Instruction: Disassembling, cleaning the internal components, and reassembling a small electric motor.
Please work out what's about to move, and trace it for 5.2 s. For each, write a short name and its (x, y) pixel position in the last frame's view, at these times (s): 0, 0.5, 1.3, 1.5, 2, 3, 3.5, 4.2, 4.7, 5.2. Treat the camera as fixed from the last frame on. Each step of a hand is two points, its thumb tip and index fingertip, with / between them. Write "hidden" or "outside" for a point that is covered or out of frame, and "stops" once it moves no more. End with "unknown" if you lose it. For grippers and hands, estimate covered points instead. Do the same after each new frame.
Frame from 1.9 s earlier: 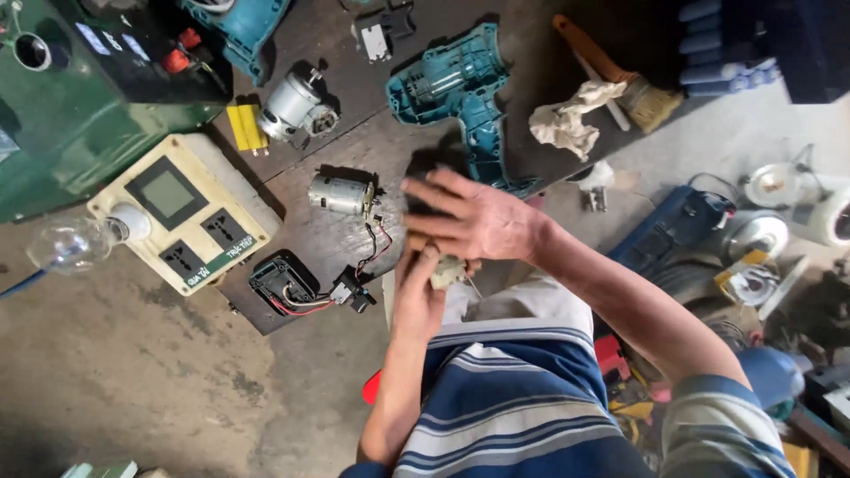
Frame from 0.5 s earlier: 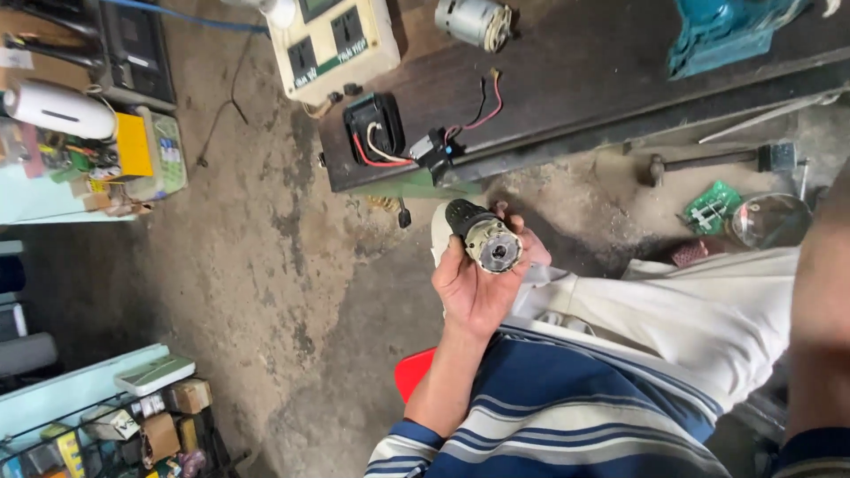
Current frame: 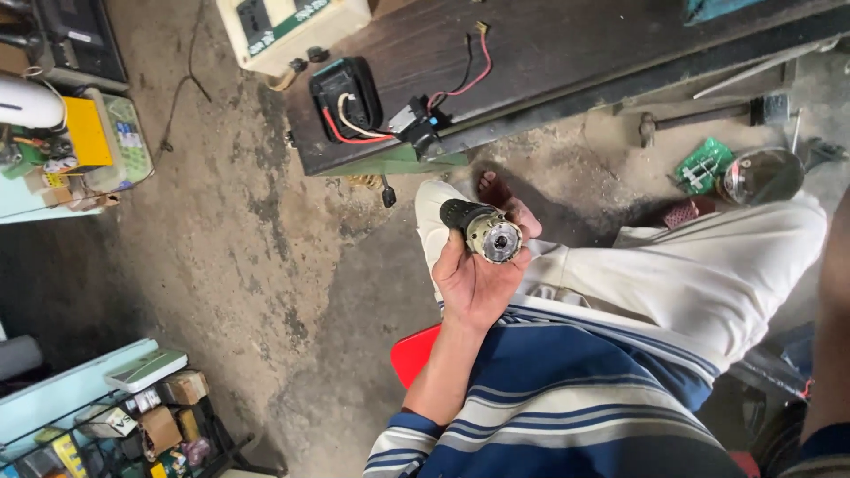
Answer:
drill gearbox with black chuck: (487, 234) (513, 245) (525, 270) (525, 272) (517, 271) (521, 295) (515, 285) (518, 283) (516, 291) (519, 296)
metal tweezers: hidden hidden (557, 219) (551, 220) (648, 255) (613, 307) (580, 318) (561, 317) (610, 326) (610, 333)
left hand: (451, 225)/(478, 224) (474, 242)/(522, 226) (529, 292)/(510, 241) (553, 307)/(540, 235) (541, 294)/(536, 240) (533, 304)/(539, 262) (534, 296)/(530, 250) (539, 292)/(531, 248) (533, 300)/(534, 259) (537, 311)/(541, 262)

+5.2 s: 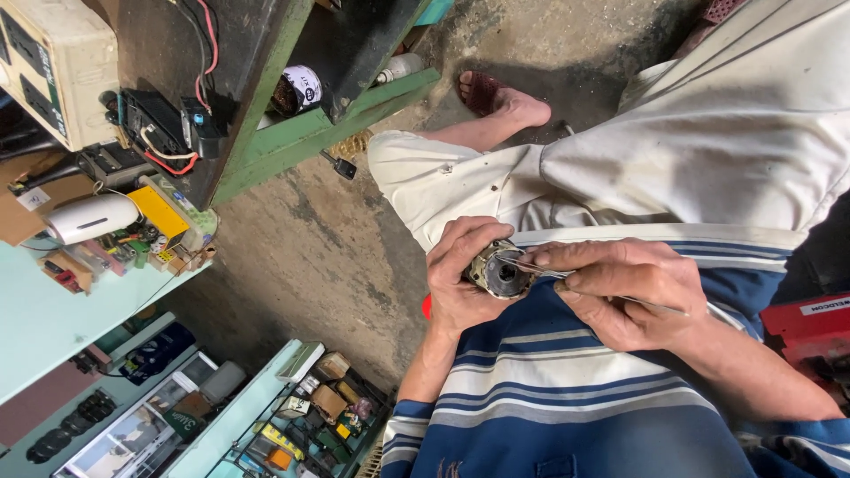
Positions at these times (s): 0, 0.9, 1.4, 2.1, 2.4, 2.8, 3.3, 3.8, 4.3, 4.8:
drill gearbox with black chuck: (499, 270) (501, 267) (482, 277) (467, 275) (462, 275) (458, 275) (457, 274) (460, 273) (454, 268) (456, 266)
metal tweezers: (591, 285) (596, 258) (600, 298) (577, 305) (599, 292) (601, 284) (596, 293) (590, 332) (589, 327) (603, 317)
left hand: (527, 276)/(507, 227) (530, 279)/(514, 229) (517, 259)/(496, 244) (501, 243)/(479, 257) (488, 232)/(481, 262) (480, 232)/(475, 259) (481, 231)/(473, 257) (490, 234)/(472, 255) (481, 226)/(470, 252) (482, 220)/(469, 249)
right hand: (559, 290)/(573, 292) (572, 274)/(589, 261) (596, 316)/(613, 313) (572, 324)/(578, 320) (581, 310)/(600, 299) (590, 304)/(610, 291) (583, 307)/(605, 303) (555, 313)/(557, 332) (552, 311)/(556, 327) (563, 307)/(578, 327)

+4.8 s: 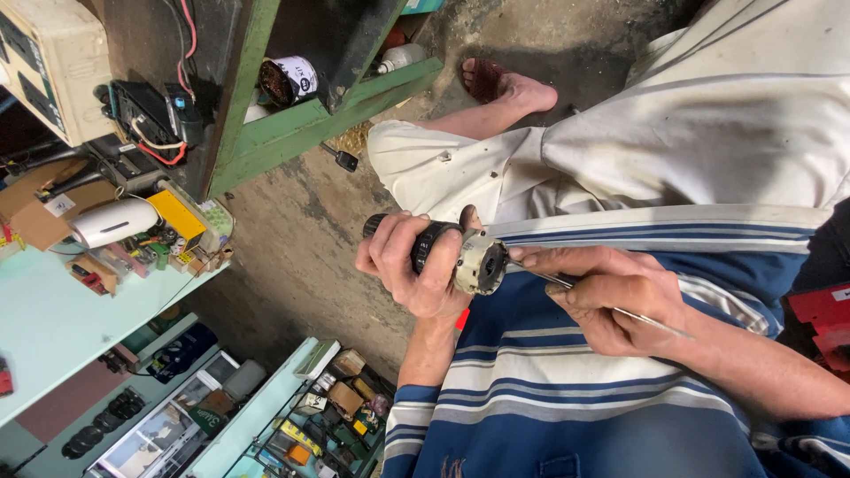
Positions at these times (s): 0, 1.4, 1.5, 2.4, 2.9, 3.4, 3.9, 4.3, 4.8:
drill gearbox with black chuck: (449, 254) (467, 257) (475, 257) (459, 264) (447, 268) (447, 267) (449, 259) (475, 263) (505, 257)
metal tweezers: (598, 297) (598, 281) (597, 282) (607, 278) (597, 305) (596, 304) (587, 293) (650, 267) (641, 255)
left hand: (474, 208)/(460, 235) (491, 212)/(473, 230) (501, 216)/(477, 230) (480, 221)/(473, 243) (460, 219)/(460, 248) (459, 216)/(463, 247) (458, 214)/(462, 237) (511, 249)/(484, 226) (534, 268)/(516, 233)
right hand: (557, 290)/(574, 309) (553, 281)/(575, 286) (546, 280)/(569, 289) (554, 301)/(592, 306) (551, 311)/(573, 316) (542, 304)/(565, 304) (538, 297)/(565, 297) (582, 274)/(622, 271) (578, 262)/(618, 251)

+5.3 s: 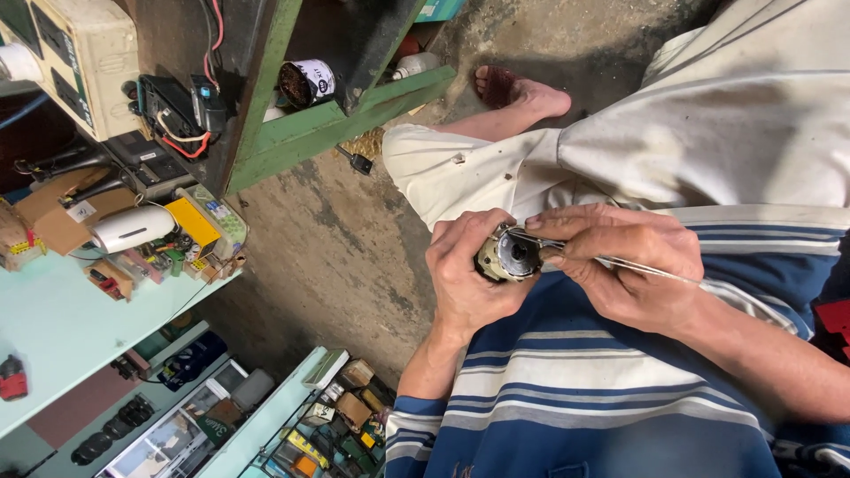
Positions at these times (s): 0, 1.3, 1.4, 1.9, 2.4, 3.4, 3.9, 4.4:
drill gearbox with black chuck: (507, 254) (496, 253) (495, 254) (502, 270) (483, 263) (468, 278) (451, 275) (417, 281)
metal tweezers: (604, 258) (621, 203) (619, 201) (624, 173) (676, 138) (630, 138) (599, 23) outside
left hand: (537, 258)/(512, 218) (530, 286)/(522, 242) (530, 286)/(523, 243) (524, 273)/(517, 241) (522, 286)/(514, 249) (497, 304)/(492, 273) (474, 306)/(473, 269) (440, 323)/(441, 266)
right hand: (552, 261)/(577, 252) (583, 228)/(603, 203) (580, 228)/(599, 202) (600, 199)/(600, 171) (644, 158)/(638, 144) (608, 166)/(600, 152) (587, 85)/(620, 85) outside

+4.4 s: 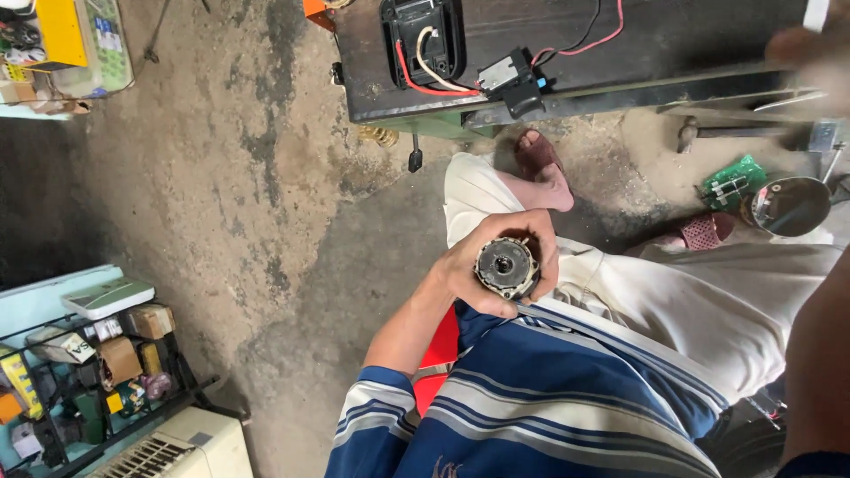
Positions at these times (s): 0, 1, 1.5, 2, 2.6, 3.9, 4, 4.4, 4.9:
drill gearbox with black chuck: (507, 266) (512, 279) (523, 257) (525, 256) (530, 271) (525, 270) (530, 267) (586, 253) (606, 272)
metal tweezers: (815, 16) hidden hidden hidden hidden hidden outside stops
left hand: (510, 315)/(543, 266) (505, 332)/(568, 264) (515, 304)/(532, 228) (517, 300)/(527, 228) (520, 307)/(539, 239) (502, 300)/(543, 236) (509, 299)/(551, 233) (511, 43)/outside (499, 5)/outside
right hand: (763, 59)/(765, 69) (528, 326)/(534, 259) (513, 290)/(553, 230) (510, 294)/(546, 235) (515, 285)/(547, 236) (501, 292)/(534, 230) (504, 292)/(537, 228) (554, 289)/(595, 232) (568, 301)/(624, 250)

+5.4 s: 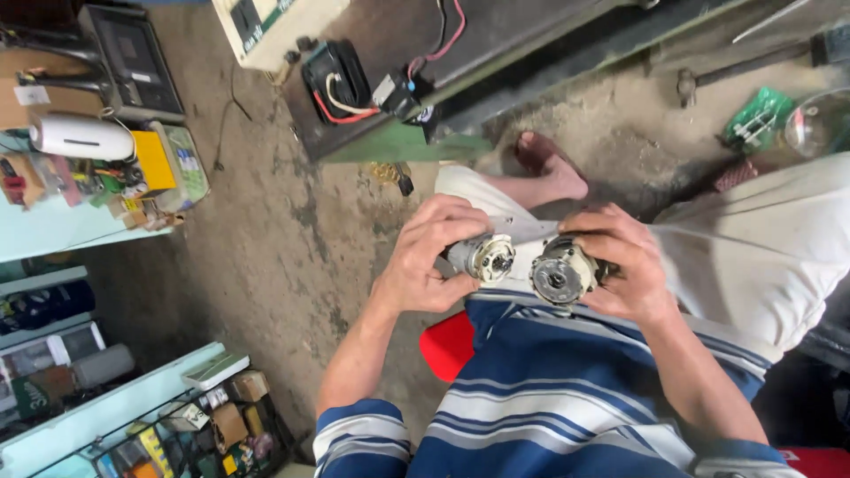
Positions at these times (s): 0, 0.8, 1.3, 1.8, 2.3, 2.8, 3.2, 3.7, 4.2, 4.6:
drill gearbox with black chuck: (564, 272) (556, 270) (552, 275) (548, 278) (547, 277) (547, 279) (550, 277) (548, 278) (537, 286) (533, 287)
small silver electric motor: (482, 256) (467, 265) (487, 262) (492, 266) (495, 264) (495, 265) (498, 263) (496, 258) (493, 264) (487, 269)
left hand: (496, 286)/(487, 227) (492, 275)/(467, 241) (505, 265)/(501, 236) (508, 268)/(511, 238) (510, 276)/(515, 235) (510, 279)/(516, 236) (507, 275)/(515, 234) (504, 274)/(520, 233) (500, 281)/(515, 238) (493, 282)/(509, 241)
right hand: (559, 286)/(578, 245) (548, 274)/(569, 241) (547, 289)/(558, 244) (550, 305)/(552, 246) (552, 302)/(553, 246) (549, 301)/(554, 244) (549, 297)/(557, 245) (547, 300)/(557, 248) (540, 326)/(544, 253) (534, 318)/(540, 252)

